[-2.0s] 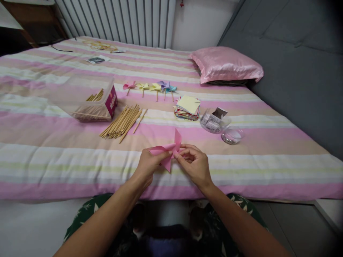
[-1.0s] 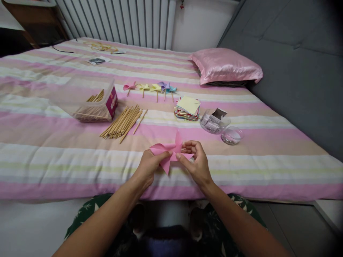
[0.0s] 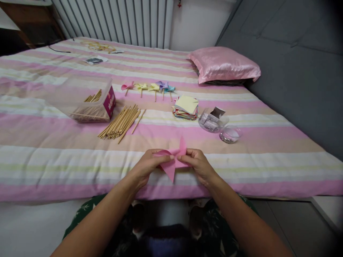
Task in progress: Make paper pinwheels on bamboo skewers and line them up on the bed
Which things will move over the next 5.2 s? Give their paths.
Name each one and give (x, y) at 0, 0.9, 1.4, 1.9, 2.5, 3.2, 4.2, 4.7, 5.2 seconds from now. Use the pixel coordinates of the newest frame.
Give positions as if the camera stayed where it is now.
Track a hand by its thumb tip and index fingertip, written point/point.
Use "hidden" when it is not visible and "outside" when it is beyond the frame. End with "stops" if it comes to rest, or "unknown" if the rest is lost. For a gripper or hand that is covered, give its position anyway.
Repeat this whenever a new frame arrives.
pink paper pinwheel: (175, 158) (173, 165) (162, 152) (161, 152) (163, 152) (167, 148) (170, 149) (168, 149) (166, 147)
left hand: (174, 156)/(173, 159) (170, 168)/(168, 172) (163, 149)/(162, 152) (162, 148)/(159, 148) (163, 149)/(161, 150) (167, 149)/(164, 153) (171, 151)/(169, 156) (168, 150)/(164, 157) (163, 149)/(160, 155)
right hand: (177, 157)/(175, 157) (176, 167)/(174, 169) (186, 151)/(189, 143) (168, 168)/(161, 163) (168, 164)/(164, 161) (171, 156)/(171, 158) (173, 155)/(174, 158) (172, 156)/(172, 158) (220, 133)/(224, 126)

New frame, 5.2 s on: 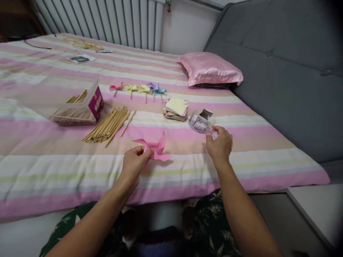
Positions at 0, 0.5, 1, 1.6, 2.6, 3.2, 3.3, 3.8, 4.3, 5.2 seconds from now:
right hand: (208, 135)/(212, 128) (210, 139)/(213, 138) (212, 139)/(214, 138) (213, 135)/(213, 135) (213, 135)/(213, 136) (211, 136)/(212, 136) (211, 136)/(212, 136) (211, 131)/(209, 125) (175, 149)/(169, 140) (176, 150)/(173, 150)

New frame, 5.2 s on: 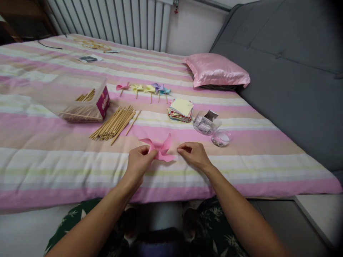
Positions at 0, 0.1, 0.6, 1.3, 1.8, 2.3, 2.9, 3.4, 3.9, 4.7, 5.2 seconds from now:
small metal thumbtack: (177, 150) (177, 150) (183, 148) (184, 149) (183, 145) (186, 148) (186, 148) (184, 146) (184, 145) (184, 145) (180, 145)
right hand: (180, 150)/(177, 150) (180, 150)/(177, 150) (184, 145)/(181, 145) (186, 150)/(182, 148) (185, 146)/(182, 145) (186, 144)/(184, 143) (188, 147)/(185, 145) (187, 146)/(184, 148) (188, 145)/(184, 145) (186, 146)/(184, 146) (182, 146)/(180, 147)

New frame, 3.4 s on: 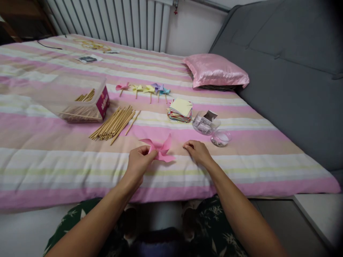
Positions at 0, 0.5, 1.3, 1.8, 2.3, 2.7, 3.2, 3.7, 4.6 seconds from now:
small metal thumbtack: (184, 146) (184, 145) (184, 145) (180, 145) (164, 158) stops
left hand: (156, 153)/(155, 159) (157, 153)/(155, 159) (157, 153)/(155, 159) (158, 153)/(157, 158) (161, 151)/(158, 158) (163, 154)/(162, 158) stops
right hand: (186, 146)/(183, 148) (187, 145)/(183, 145) (186, 146)/(183, 146) (181, 146)/(180, 147) (165, 157)/(165, 156) (166, 156)/(165, 155) (166, 156)/(165, 155) (167, 155)/(166, 156) (167, 155)/(174, 154)

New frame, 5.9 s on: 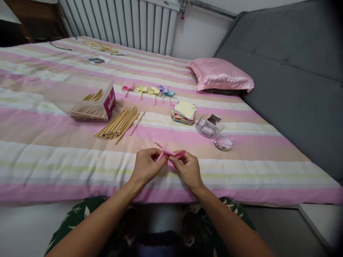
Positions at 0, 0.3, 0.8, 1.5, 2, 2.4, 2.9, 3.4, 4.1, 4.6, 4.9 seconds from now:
pink paper pinwheel: (170, 156) (171, 154) (171, 154) (170, 155) (172, 158) (173, 158) (177, 152) (174, 156) (182, 148) (186, 147) (191, 145)
bamboo skewer: (138, 124) (138, 124) (138, 124) (138, 124) (138, 124) (138, 124) (138, 124) (138, 124) (138, 124) (137, 123) (151, 130)
small metal thumbtack: hidden hidden hidden (169, 155) (171, 160) (171, 160) (178, 152) (173, 157) (182, 149) (186, 147) (190, 147)
left hand: (168, 156)/(167, 159) (168, 156)/(169, 157) (169, 156)/(168, 161) (171, 156)/(163, 163) (172, 160)/(170, 161) (172, 161)/(171, 162) (171, 160)/(172, 147) (165, 155)/(170, 150) (169, 159)/(171, 146) (133, 133)/(132, 134) (134, 133)/(135, 133)
right hand: (170, 157)/(170, 158) (170, 157)/(170, 158) (170, 156)/(172, 160) (174, 154)/(172, 154) (171, 159)/(171, 158) (172, 159)/(171, 159) (178, 153)/(179, 156) (174, 157)/(175, 159) (182, 150)/(184, 152) (186, 148)/(187, 149) (191, 147)/(193, 148)

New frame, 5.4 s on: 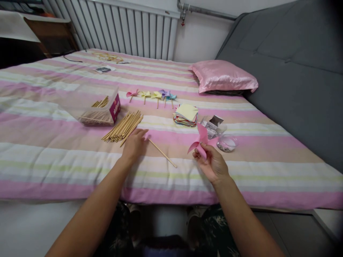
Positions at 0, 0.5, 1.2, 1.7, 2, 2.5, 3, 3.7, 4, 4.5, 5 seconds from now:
pink paper pinwheel: (202, 144) (197, 145) (196, 155) (181, 162) stops
bamboo skewer: (161, 152) (161, 154) (177, 146) (174, 148) (176, 151) (177, 152) stops
left hand: (148, 137)/(148, 133) (162, 151)/(157, 155) (173, 153)/(175, 153) (164, 153)/(169, 151) (166, 156)/(170, 153) (167, 157)/(171, 155) stops
right hand: (202, 144)/(205, 146) (197, 146)/(202, 148) (192, 155)/(191, 152) (187, 158)/(184, 156) stops

